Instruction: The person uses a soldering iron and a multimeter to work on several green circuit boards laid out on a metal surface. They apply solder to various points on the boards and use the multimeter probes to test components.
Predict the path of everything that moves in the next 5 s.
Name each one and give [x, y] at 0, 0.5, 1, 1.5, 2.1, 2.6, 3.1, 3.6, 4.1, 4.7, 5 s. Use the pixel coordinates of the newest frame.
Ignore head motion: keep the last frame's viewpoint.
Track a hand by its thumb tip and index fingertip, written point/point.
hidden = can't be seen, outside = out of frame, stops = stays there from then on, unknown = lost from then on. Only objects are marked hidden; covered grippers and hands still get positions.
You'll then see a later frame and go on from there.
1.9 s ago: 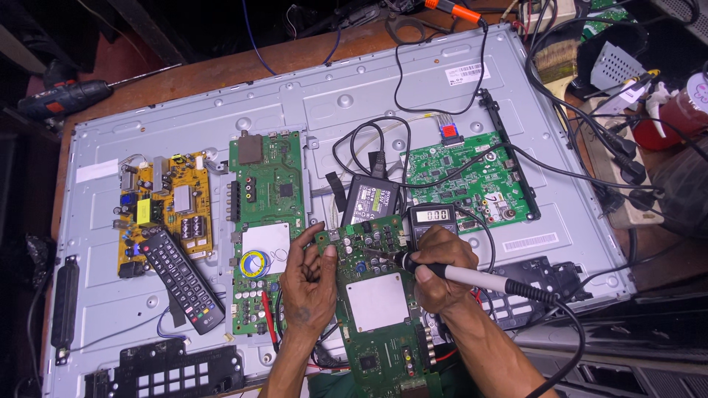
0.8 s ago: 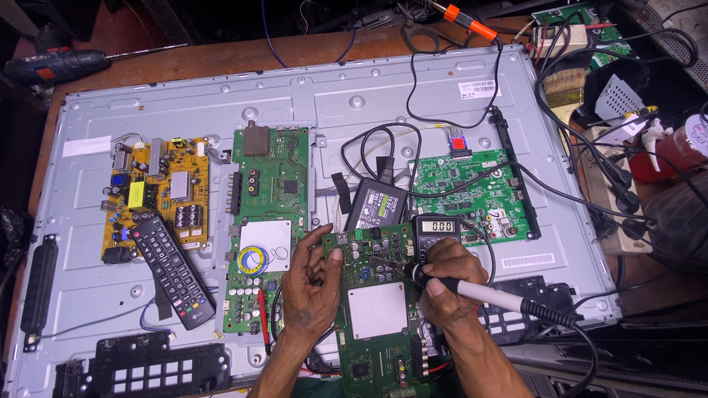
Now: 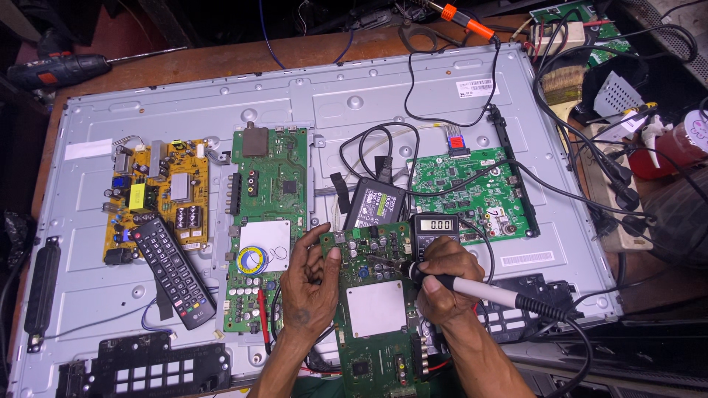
white and black soldering iron: [468, 286] [468, 287] [469, 285] [478, 277] [462, 266] [444, 262] [433, 265] [437, 265] [427, 269] [402, 275] [401, 275]
long green circuit board with white square heatsink: [377, 317] [376, 317] [376, 316] [377, 317] [381, 329] [379, 334] [381, 340] [378, 324] stops
left hand: [334, 252]/[328, 228] [334, 252]/[328, 228] [334, 251]/[328, 228] [332, 250]/[323, 226] [337, 251]/[329, 225] [337, 251]/[331, 225] [344, 259]/[327, 227] [281, 267]/[283, 240] [322, 261]/[326, 250] [341, 266]/[342, 250] [339, 263]/[350, 250]
right hand: [429, 277]/[426, 268] [429, 277]/[425, 268] [430, 274]/[428, 265] [439, 268]/[435, 262] [435, 253]/[432, 240] [419, 249]/[418, 232] [408, 250]/[408, 232] [416, 256]/[415, 237] [400, 256]/[402, 241] [375, 265]/[371, 254] [379, 261]/[373, 257]

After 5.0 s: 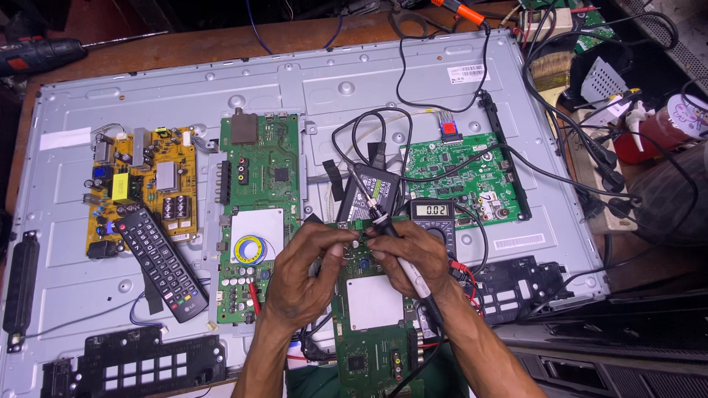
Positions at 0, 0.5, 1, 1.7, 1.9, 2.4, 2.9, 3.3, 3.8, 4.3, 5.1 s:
white and black soldering iron: [402, 260] [435, 258] [469, 272] [486, 282] [482, 290] [475, 288] [471, 286] stops
long green circuit board with white square heatsink: [375, 311] [375, 311] [384, 319] [387, 318] stops
left hand: [339, 249]/[350, 235] [359, 259]/[353, 254] [359, 267]/[351, 273] [360, 273]/[354, 272] [361, 274]/[353, 274] [360, 272]/[351, 273] [362, 272]/[352, 271] [361, 270]/[353, 272] [362, 271]/[353, 272] [359, 272]/[351, 273] [364, 269]/[356, 272]
right hand: [378, 246]/[372, 242] [416, 253]/[419, 227] [441, 259]/[441, 236] [449, 278]/[439, 269] [444, 283]/[435, 274] [439, 281]/[429, 272] [433, 278]/[425, 270] [432, 277]/[423, 269] stops

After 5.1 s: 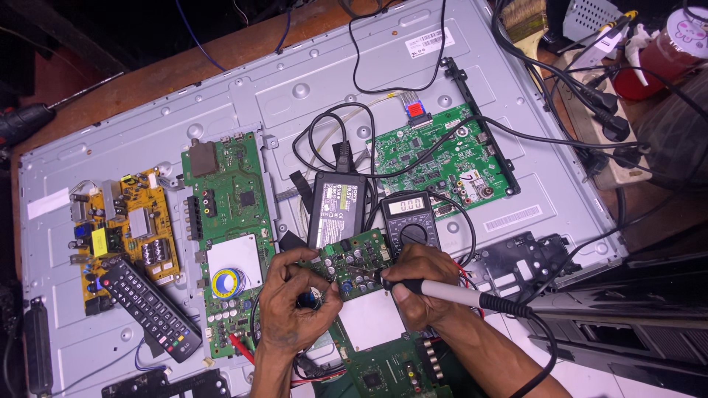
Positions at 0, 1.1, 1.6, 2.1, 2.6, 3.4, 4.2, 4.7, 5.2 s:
white and black soldering iron: [438, 290] [446, 295] [447, 302] [445, 300] [444, 298] [441, 301] stops
long green circuit board with white square heatsink: [373, 326] [372, 328] [358, 327] stops
right hand: [398, 285]/[386, 276] [407, 288]/[400, 283] [413, 300]/[410, 291] [413, 298]/[411, 287] [408, 293]/[407, 283] [408, 297]/[404, 286] stops

